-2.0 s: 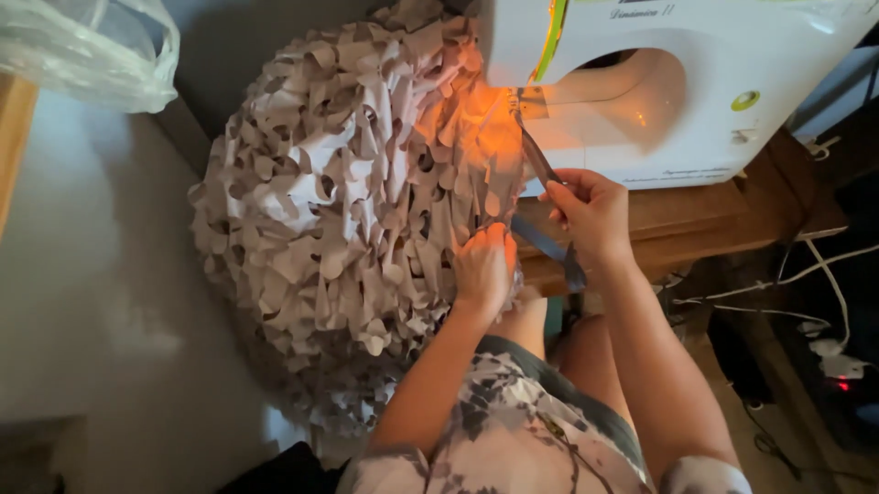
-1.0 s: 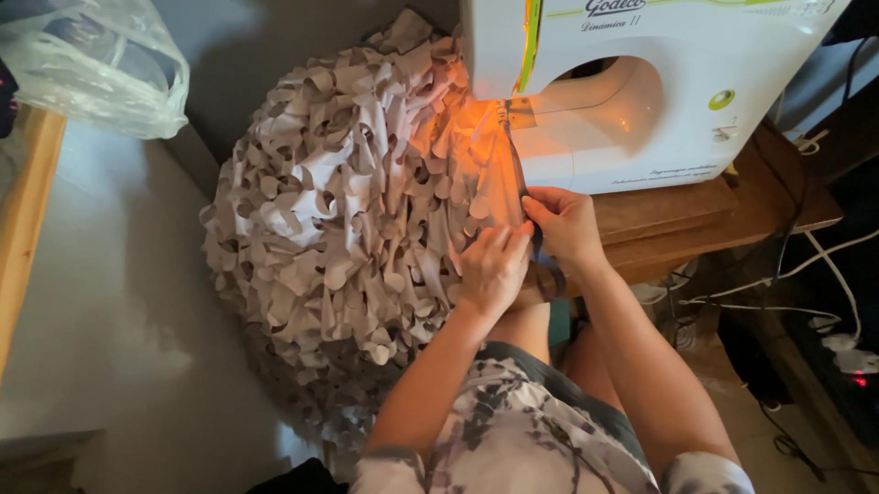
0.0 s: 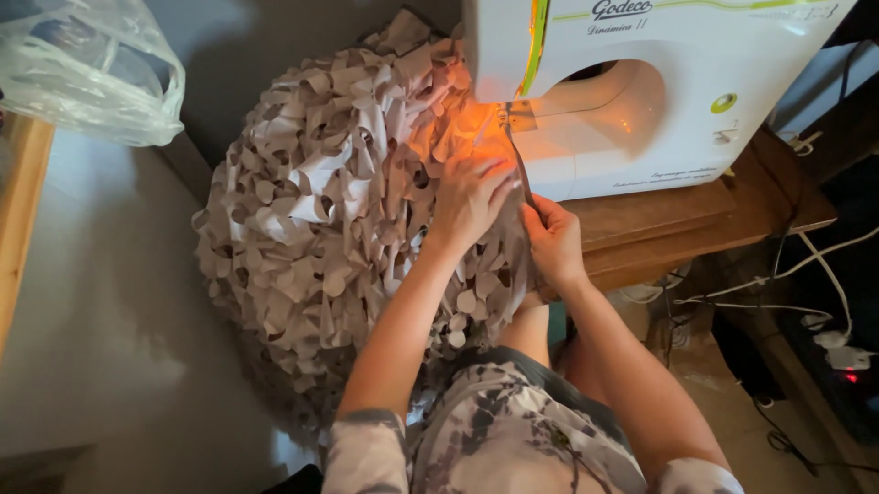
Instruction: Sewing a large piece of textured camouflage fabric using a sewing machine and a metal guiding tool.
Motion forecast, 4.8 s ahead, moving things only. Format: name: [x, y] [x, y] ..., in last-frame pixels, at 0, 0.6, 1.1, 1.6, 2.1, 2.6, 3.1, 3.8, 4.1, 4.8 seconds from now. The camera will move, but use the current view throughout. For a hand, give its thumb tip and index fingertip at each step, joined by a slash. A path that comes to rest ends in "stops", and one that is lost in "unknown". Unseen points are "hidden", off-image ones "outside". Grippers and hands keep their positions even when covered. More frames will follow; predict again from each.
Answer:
beige leaf-cut camouflage fabric: [357, 222] [350, 225] [346, 227] [344, 229] [347, 227] [347, 226] [345, 220] [343, 212] [342, 210] [334, 199]
dark gray binding tape: [529, 200] [523, 186] [521, 176] [521, 169] [514, 166] [510, 157] [509, 151] stops
left hand: [516, 182]/[513, 170] [506, 181]/[518, 166] [513, 179]/[516, 161] [508, 170]/[508, 154] [469, 206]/[420, 182] [395, 119]/[395, 128] [394, 101]/[394, 109] [393, 78]/[388, 91] [394, 71]/[386, 79] [432, 125]/[415, 115]
right hand: [520, 204]/[516, 195] [532, 222]/[527, 197] [535, 219]/[523, 188] [535, 213]/[523, 182] [529, 207]/[514, 171] [521, 194]/[506, 162] [502, 181]/[507, 151] [500, 167]/[503, 142] [495, 173]/[499, 137] [514, 171]/[519, 156]

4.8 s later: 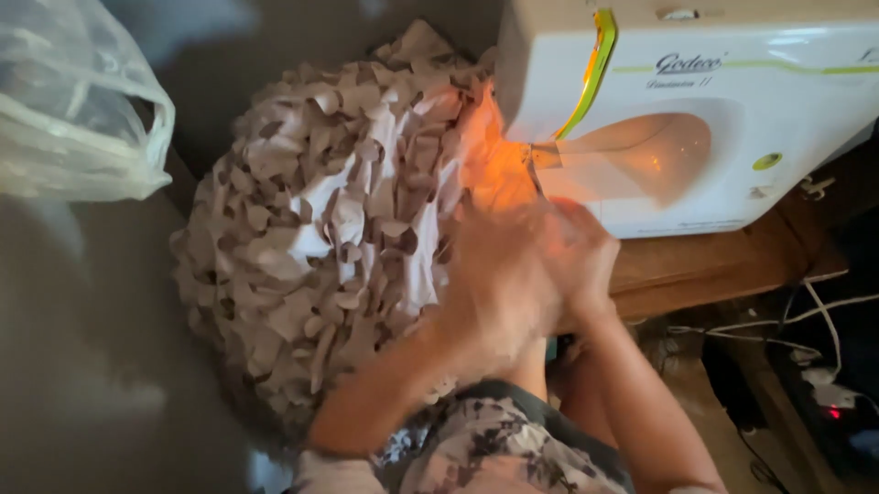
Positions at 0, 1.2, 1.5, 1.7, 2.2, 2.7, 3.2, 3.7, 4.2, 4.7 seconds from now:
beige leaf-cut camouflage fabric: [341, 236] [356, 259] [362, 263] [368, 271] [363, 261] [361, 261] [355, 257] stops
dark gray binding tape: [538, 192] [564, 228] [560, 227] [549, 231] [552, 232] [543, 217] [537, 207] [537, 203] [537, 198] [535, 190]
left hand: [458, 162]/[441, 151] [528, 264]/[515, 269] [527, 268]/[528, 266] [548, 263]/[539, 265] [554, 277]/[553, 278] [530, 214]/[549, 205] [532, 218]/[541, 206] [532, 214]/[537, 198] [530, 211]/[514, 170] [534, 212]/[508, 141]
right hand: [543, 215]/[550, 200] [567, 226]/[575, 212] [565, 227]/[562, 221] [551, 234]/[551, 226] [544, 237]/[548, 225] [551, 246]/[545, 225] [542, 248]/[537, 222] [548, 244]/[541, 217] [540, 232]/[537, 205] [536, 224]/[535, 198]

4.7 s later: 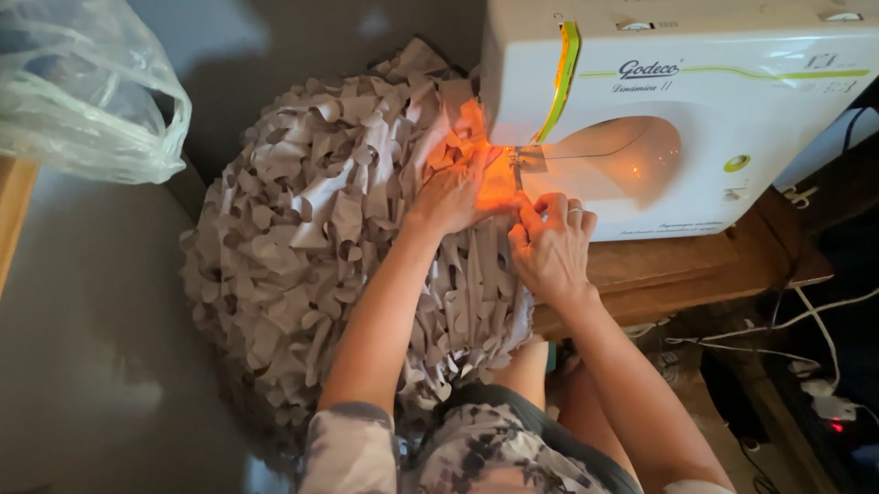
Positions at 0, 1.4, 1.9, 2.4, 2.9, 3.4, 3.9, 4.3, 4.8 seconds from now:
beige leaf-cut camouflage fabric: [352, 250] [350, 235] [345, 246] [355, 252] [370, 235] [370, 248] [368, 244] [369, 254] [378, 270]
dark gray binding tape: [519, 192] [518, 176] [515, 183] [535, 216] [547, 225] [541, 249] [547, 289] [568, 319] [547, 285]
left hand: [516, 211]/[492, 146] [509, 186]/[499, 126] [497, 191]/[484, 122] [340, 288]/[337, 290] [208, 44]/[187, 53] [296, 168]/[257, 119] [547, 285]/[517, 285] [564, 302]/[557, 293] [562, 319]/[545, 348]
right hand: [520, 223]/[519, 200] [514, 191]/[515, 168] [513, 199]/[518, 188] [531, 224]/[543, 211] [545, 233]/[557, 221] [540, 262]/[550, 254] [551, 321]/[556, 326] [589, 435]/[568, 425] [544, 264]/[552, 252]

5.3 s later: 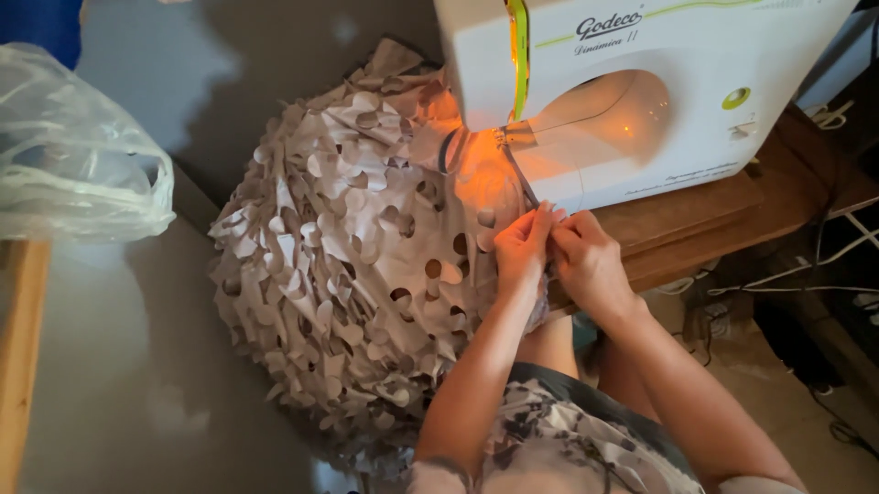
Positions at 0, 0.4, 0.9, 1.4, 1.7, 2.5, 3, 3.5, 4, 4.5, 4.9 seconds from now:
beige leaf-cut camouflage fabric: [371, 250] [368, 250] [369, 240] [370, 241] [369, 241] [377, 252] [382, 255] [374, 254] [370, 247] [349, 253] [343, 259]
dark gray binding tape: [537, 209] [534, 213] [531, 221] [535, 230] [541, 221] [539, 206] [535, 211] [533, 206] [529, 194] [522, 185] [517, 182]
left hand: [547, 204]/[556, 206] [536, 203]/[553, 210] [540, 250]/[546, 273] [546, 252]/[562, 284] [535, 259]/[537, 268] [503, 230]/[501, 227] [528, 227]/[528, 228] [547, 243]/[542, 230] [510, 195]/[530, 168] [510, 192]/[513, 168] [504, 187]/[506, 167]
right hand: [555, 236]/[550, 236] [555, 202]/[559, 202] [530, 224]/[538, 227] [534, 233]/[539, 233] [540, 226]/[546, 225] [545, 216]/[549, 207] [544, 217]/[538, 212] [534, 214]/[531, 207] [544, 221]/[535, 199] [542, 219]/[529, 197] [537, 219]/[524, 195]

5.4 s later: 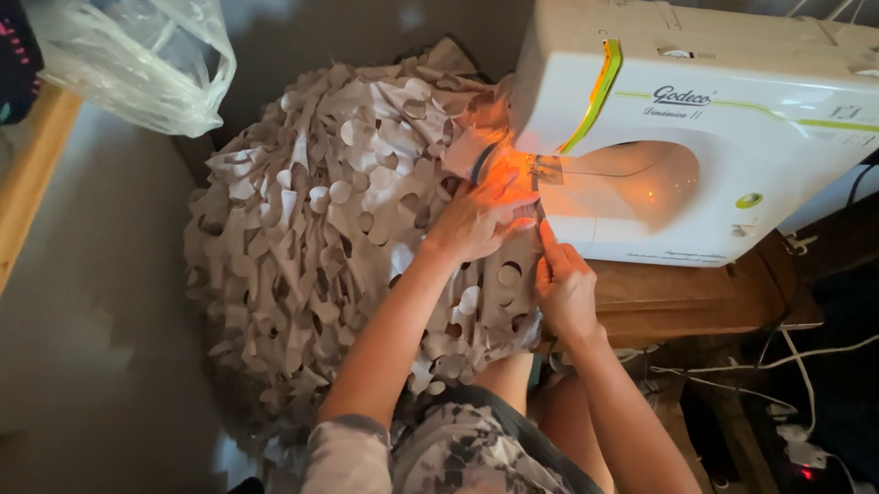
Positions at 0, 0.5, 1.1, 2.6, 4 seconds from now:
dark gray binding tape: [540, 214] [537, 205] [530, 193] [535, 192] [544, 246]
left hand: [535, 224]/[533, 199] [519, 205]/[504, 191] [482, 222]/[472, 230] [488, 163]/[475, 165] [517, 275]/[514, 279]
right hand: [550, 256]/[542, 227] [540, 244]/[540, 212] [516, 229]/[529, 199] [530, 215]/[536, 197] [538, 272]/[542, 261]

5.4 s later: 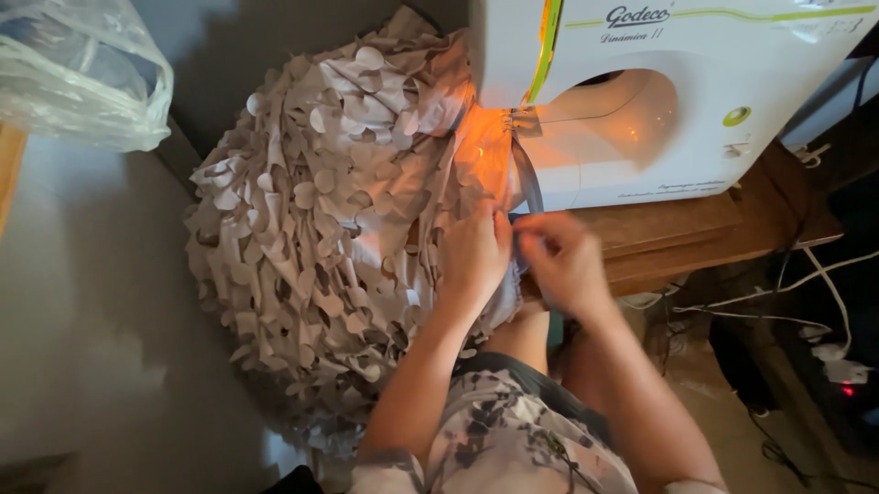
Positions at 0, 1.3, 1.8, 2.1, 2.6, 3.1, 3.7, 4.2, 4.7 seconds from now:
beige leaf-cut camouflage fabric: [352, 226] [350, 229] [347, 231] [346, 230] [345, 225] [342, 223] [336, 220] stops
dark gray binding tape: [530, 203] [526, 188] [521, 180] [519, 174] [511, 164] [510, 158] [506, 154] [503, 149] [506, 146]
left hand: [498, 215]/[495, 218] [522, 183]/[516, 162] [508, 181]/[520, 163] [515, 183]/[515, 161] [503, 175]/[502, 162] [500, 168]/[499, 155] [504, 177]/[488, 138] [499, 169]/[488, 125] [503, 171]/[490, 117]
right hand: [522, 232]/[520, 224] [527, 201]/[532, 184] [528, 209]/[522, 187] [531, 208]/[520, 182] [517, 200]/[509, 172] [517, 190]/[510, 165] [509, 182]/[507, 162] [506, 176]/[499, 157] [502, 167]/[505, 140]

